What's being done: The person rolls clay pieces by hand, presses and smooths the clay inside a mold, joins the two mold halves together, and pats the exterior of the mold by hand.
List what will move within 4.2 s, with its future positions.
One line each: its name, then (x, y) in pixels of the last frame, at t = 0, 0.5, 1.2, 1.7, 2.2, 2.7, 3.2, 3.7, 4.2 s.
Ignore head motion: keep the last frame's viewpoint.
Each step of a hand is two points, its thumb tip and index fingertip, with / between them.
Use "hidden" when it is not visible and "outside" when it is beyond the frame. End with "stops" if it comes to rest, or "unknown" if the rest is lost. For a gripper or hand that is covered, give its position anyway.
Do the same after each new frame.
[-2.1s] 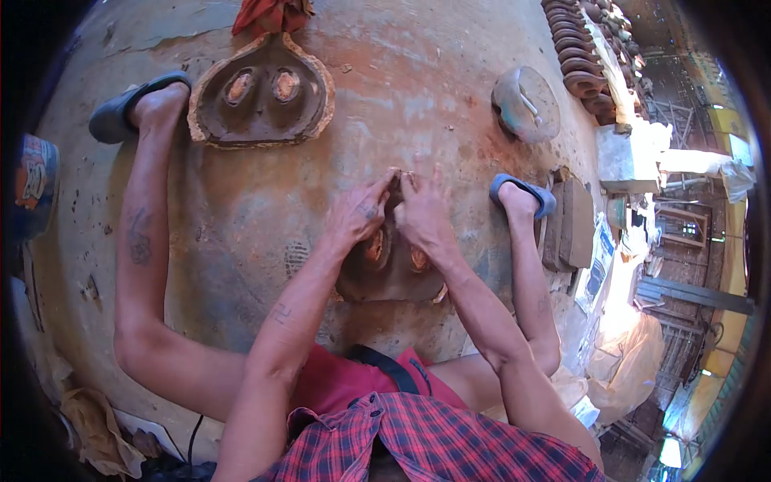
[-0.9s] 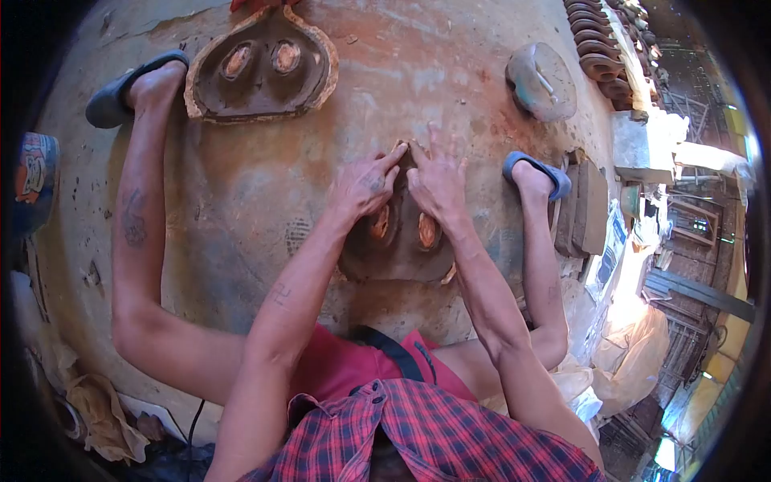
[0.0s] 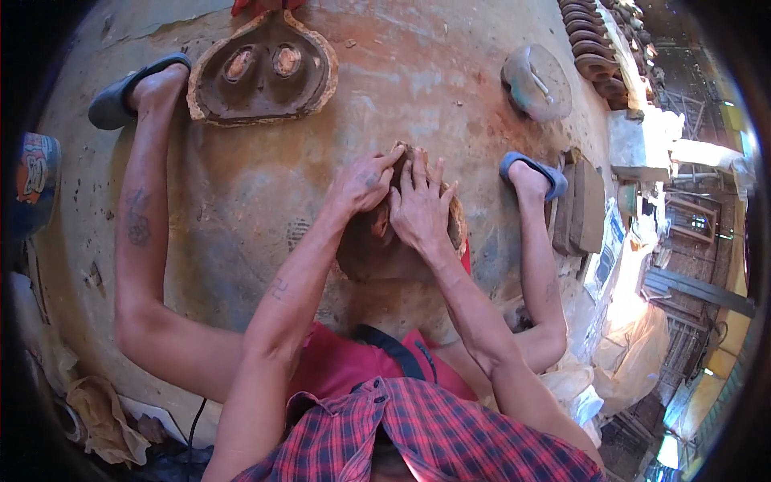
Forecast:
left hand: (389, 169)/(400, 146) (390, 175)/(396, 147) (386, 174)/(392, 143) (388, 169)/(392, 131) (376, 162)/(380, 123) (376, 164)/(380, 124) (375, 168)/(387, 130) (376, 170)/(385, 129) (358, 159)/(355, 131)
right hand: (391, 191)/(409, 161) (401, 188)/(414, 158) (414, 178)/(409, 151) (414, 191)/(414, 151) (405, 189)/(400, 129) (397, 191)/(411, 145) (407, 182)/(416, 153) (414, 152)/(411, 143) (506, 191)/(510, 185)

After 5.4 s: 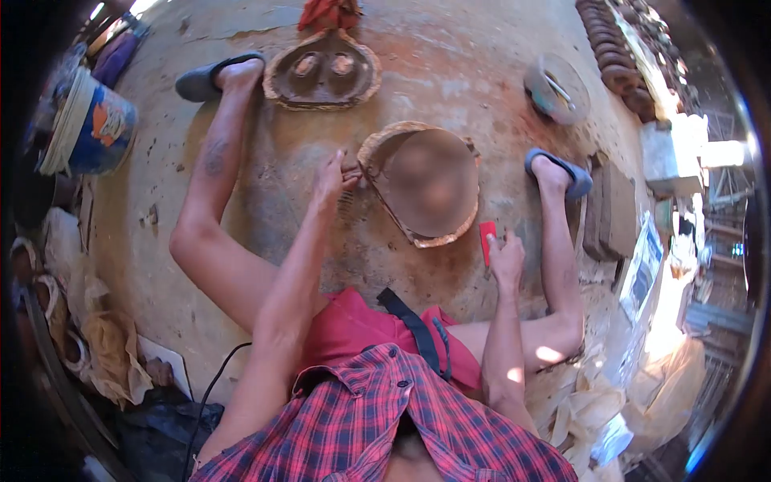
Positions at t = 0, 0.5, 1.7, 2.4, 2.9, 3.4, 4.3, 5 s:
clay-lined plaster mold half: (420, 183) (423, 181) (399, 201) (380, 172) (389, 178) (389, 178) (390, 174) (388, 170)
clay-lined plaster mold half: (323, 74) (323, 74) (323, 74) (323, 74) (326, 85) (353, 91) (386, 148) (383, 142)
left hand: (338, 148)/(350, 154) (423, 231)/(407, 236) (323, 163)/(339, 181) (271, 74)/(256, 81) (267, 60)/(267, 77) (273, 99)/(287, 96) (321, 125)/(340, 127) (286, 137)/(329, 130)
right hand: (490, 237)/(507, 228) (494, 202)/(509, 197) (438, 173)/(459, 191) (406, 104)/(436, 125) (389, 53)/(399, 72) (410, 58)/(409, 64) (449, 131)/(436, 126) (473, 128)/(437, 127)

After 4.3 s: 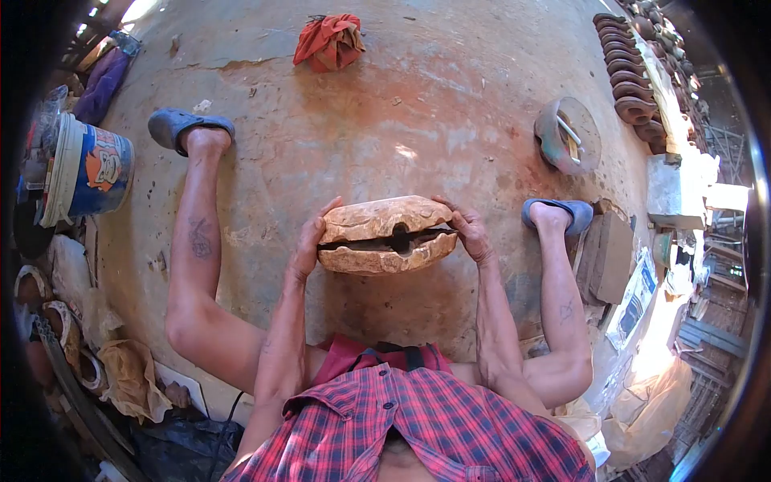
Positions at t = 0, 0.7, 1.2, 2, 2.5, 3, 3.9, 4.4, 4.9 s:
clay-lined plaster mold half: (388, 254) (386, 251) (389, 251) (387, 263) (386, 251) (386, 248) (395, 243) (404, 192) (400, 203)
clay-lined plaster mold half: (385, 216) (383, 212) (385, 217) (387, 228) (385, 219) (385, 214) (380, 194) (400, 241) (392, 242)
left hand: (319, 216)/(339, 201) (285, 227)/(328, 207) (332, 246)/(324, 198) (385, 269)/(363, 212) (386, 273)/(362, 220) (374, 273)/(340, 220) (362, 242)/(341, 209) (378, 164)/(344, 173) (378, 164)/(343, 175)
right hand: (449, 212)/(436, 199) (474, 210)/(437, 199) (474, 210)/(444, 192) (379, 278)/(411, 209) (377, 268)/(411, 211) (456, 237)/(430, 203) (494, 219)/(447, 214) (466, 158)/(461, 182) (494, 170)/(454, 173)

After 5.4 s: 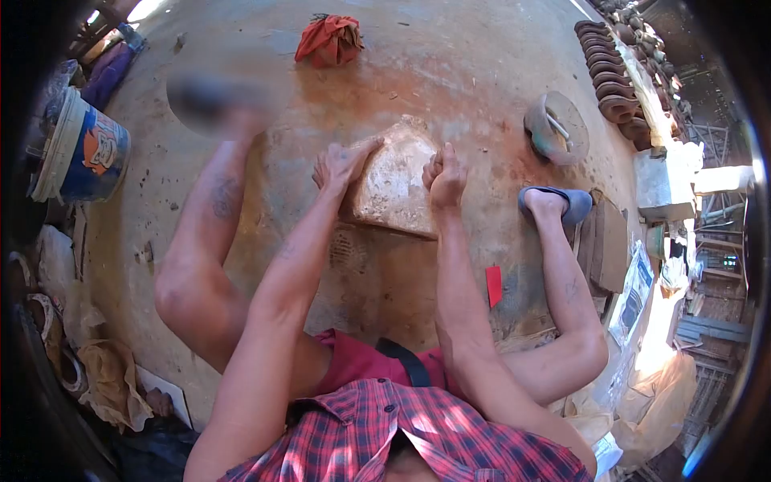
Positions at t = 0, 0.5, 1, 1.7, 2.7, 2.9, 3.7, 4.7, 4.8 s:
left hand: (378, 142)/(346, 153) (371, 142)/(340, 154) (364, 136)/(341, 147) (359, 139)/(337, 150) (361, 135)/(347, 148) (358, 142)/(344, 156) (376, 156)/(346, 171) (379, 151)/(368, 161) (378, 152)/(365, 159)
right hand: (456, 131)/(444, 158) (441, 100)/(433, 130) (379, 116)/(377, 146) (404, 115)/(399, 141) (406, 83)/(401, 100) (398, 87)/(389, 106) (501, 186)/(482, 177) (561, 378)/(564, 389) (561, 380)/(563, 390)

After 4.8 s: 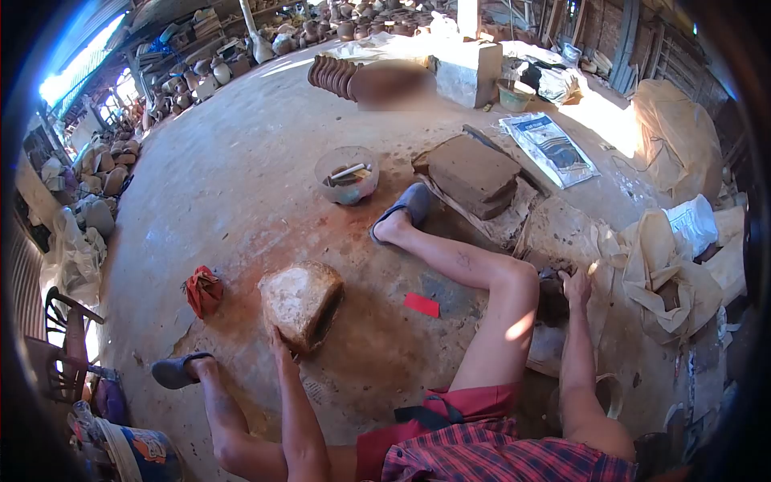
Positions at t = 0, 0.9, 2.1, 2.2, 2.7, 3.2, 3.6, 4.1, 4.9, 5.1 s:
small piece of brown clay: hidden hidden (358, 365) (348, 352) (279, 304) (278, 307) (278, 307) (275, 307) (276, 305) (266, 307)
left hand: (270, 326)/(278, 333) (276, 326)/(273, 339) (349, 361)/(361, 364) (331, 351)/(345, 349) (285, 294)/(278, 294) (285, 296)/(278, 297) (283, 294)/(277, 295) (282, 299)/(277, 300) (282, 296)/(276, 294) (274, 302)/(267, 294)
right hand: (560, 273)/(576, 272) (593, 240)/(599, 237) (354, 370)/(352, 362) (343, 357)/(345, 348) (324, 327)/(325, 327) (320, 343)/(312, 341) (321, 356)/(317, 345) (305, 355)/(303, 351) (319, 365)/(316, 360) (320, 361)/(317, 351)

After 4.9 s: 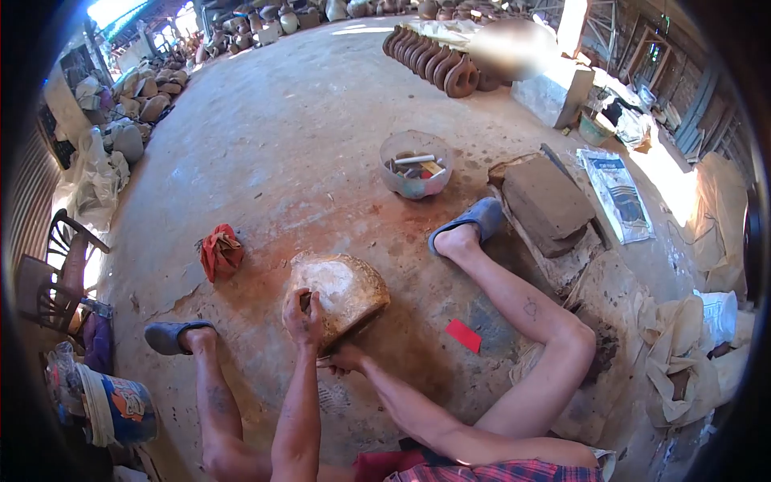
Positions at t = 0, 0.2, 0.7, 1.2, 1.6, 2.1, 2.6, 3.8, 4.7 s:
small piece of brown clay: (305, 302) (292, 302) (378, 377) (396, 367) (422, 341) (419, 341) (371, 251) hidden hidden
left hand: (314, 294)/(307, 290) (304, 299)/(296, 288) (375, 369)/(384, 372) (371, 365)/(374, 375) (373, 336)/(371, 334) (369, 318)/(367, 314) (394, 324)/(380, 306) (388, 353)/(371, 333) (371, 355)/(371, 344)
right hand: (338, 379)/(334, 368) (340, 375)/(338, 359) (380, 385)/(371, 368) (392, 375)/(391, 364) (412, 346)/(415, 336) (409, 345)/(412, 334) (362, 252)/(367, 249) (606, 294)/(614, 275) (586, 343)/(594, 334)

